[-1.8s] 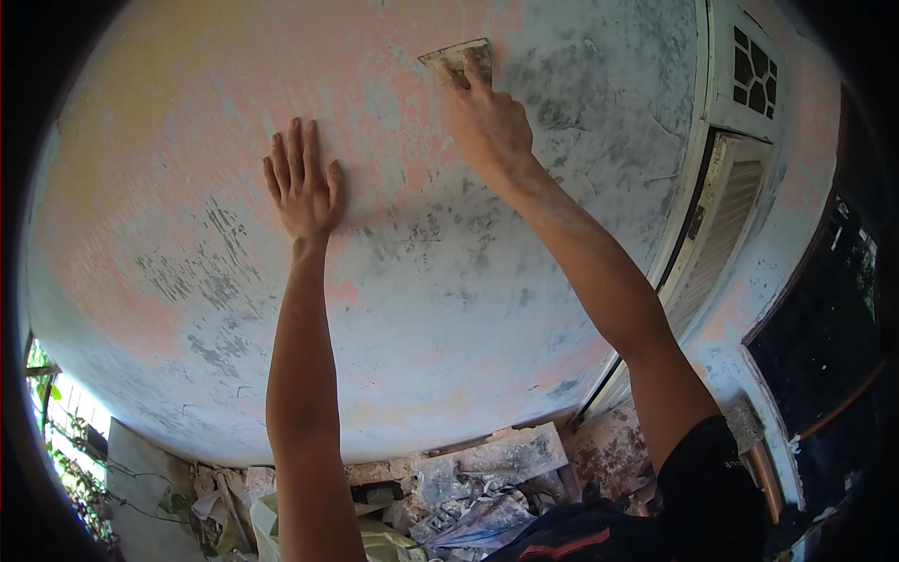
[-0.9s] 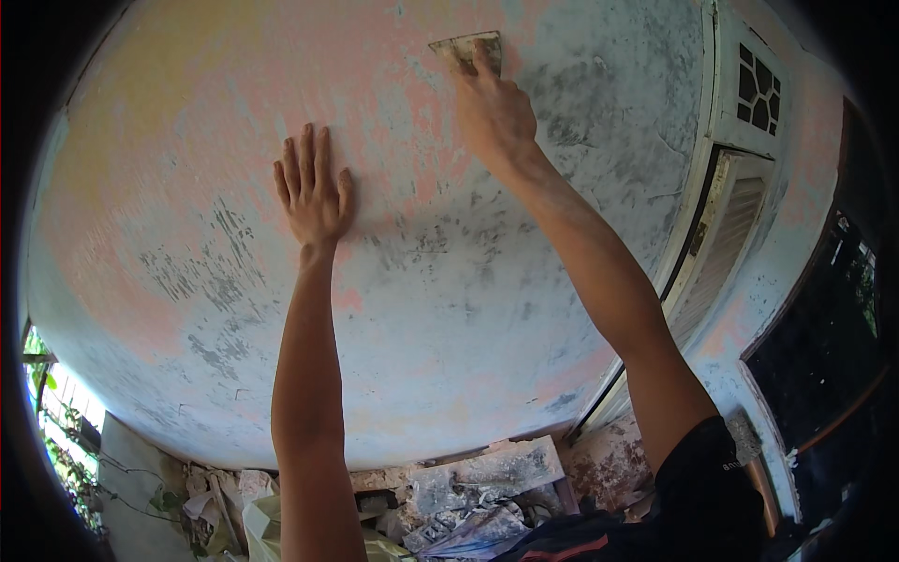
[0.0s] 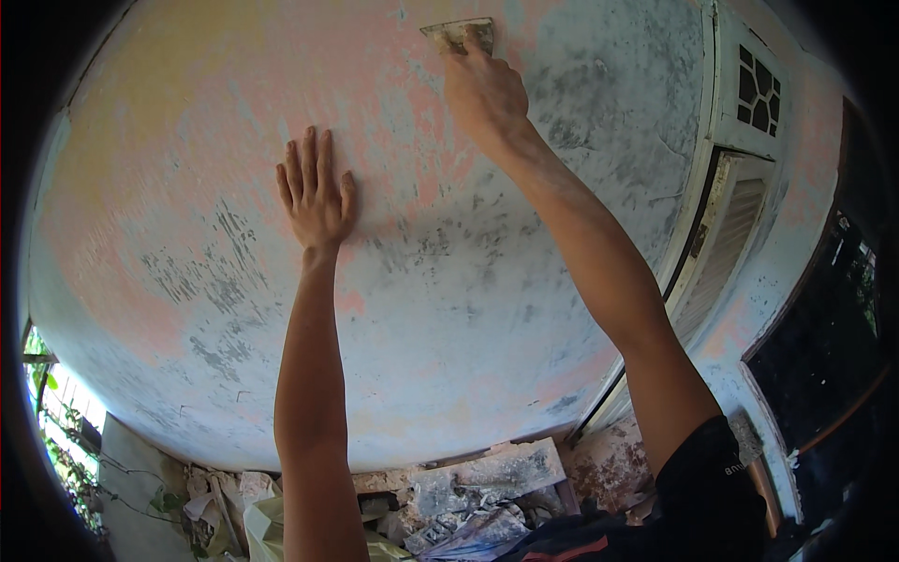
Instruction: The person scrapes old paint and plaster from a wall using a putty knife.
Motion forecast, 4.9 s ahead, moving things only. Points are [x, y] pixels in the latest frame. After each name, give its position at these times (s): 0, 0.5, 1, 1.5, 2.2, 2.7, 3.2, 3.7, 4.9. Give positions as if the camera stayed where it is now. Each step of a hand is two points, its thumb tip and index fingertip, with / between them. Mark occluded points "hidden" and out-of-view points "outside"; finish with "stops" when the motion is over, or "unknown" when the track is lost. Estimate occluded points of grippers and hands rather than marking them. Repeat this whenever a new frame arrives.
metal putty knife with wooden handle: [461, 39] [455, 36] [450, 0] outside outside outside outside outside outside
right hand: [466, 78]/[442, 37] [460, 73]/[439, 39] [462, 34]/[439, 9] [445, 19]/[435, 0] [419, 19]/[402, 3] [417, 10]/outside outside outside [409, 5]/outside

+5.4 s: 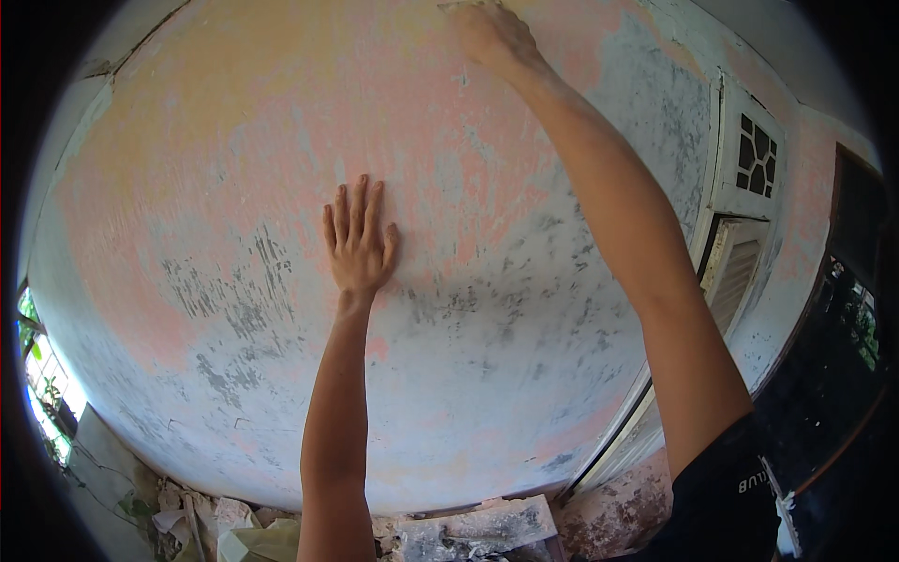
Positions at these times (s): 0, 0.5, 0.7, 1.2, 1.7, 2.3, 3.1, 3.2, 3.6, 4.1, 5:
metal putty knife with wooden handle: [468, 6] [471, 49] [469, 44] [526, 159] [578, 316] [541, 431] [542, 438] [542, 438] [557, 435] [553, 384] [540, 100]
right hand: [463, 18]/[456, 12] [466, 70]/[458, 64] [467, 69]/[462, 63] outside [599, 311]/[570, 291] [557, 462]/[556, 436] [564, 461]/[552, 481] [565, 462]/[554, 482] [576, 459]/[571, 480] [589, 422]/[577, 435] [569, 199]/[585, 157]

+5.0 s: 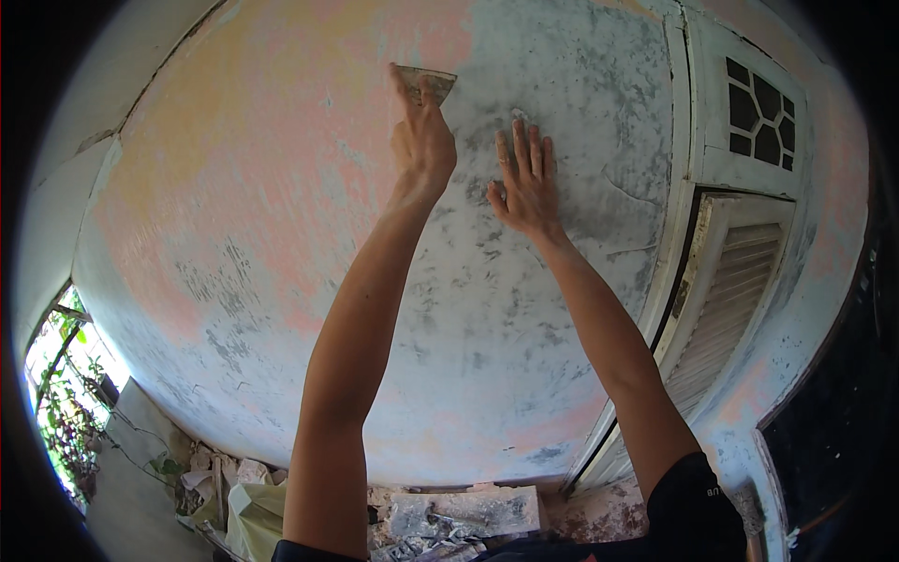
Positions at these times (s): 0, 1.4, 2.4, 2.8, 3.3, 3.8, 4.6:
metal putty knife with wooden handle: [424, 90] [431, 68] [424, 65] [425, 73] [427, 73] [432, 75] [421, 61]
left hand: [425, 132]/[422, 75] [448, 97]/[433, 59] [441, 94]/[426, 53] [440, 108]/[428, 61] [445, 104]/[430, 62] [449, 106]/[433, 65] [441, 91]/[424, 48]

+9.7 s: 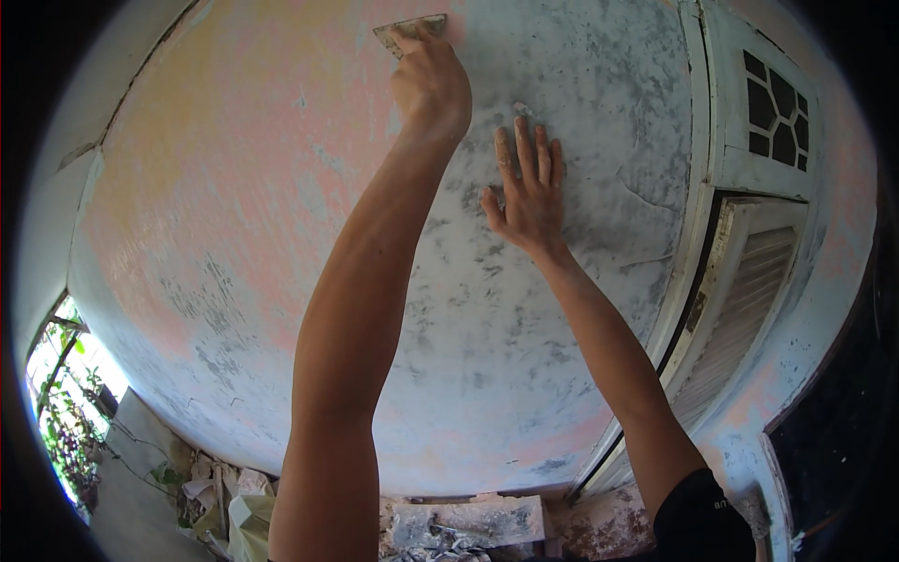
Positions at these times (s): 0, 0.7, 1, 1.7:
metal putty knife with wooden handle: [410, 34] [407, 4] [390, 28] [386, 25]
left hand: [432, 65]/[413, 21] [430, 1]/[410, 6] [403, 57]/[397, 24] [404, 38]/[390, 24]

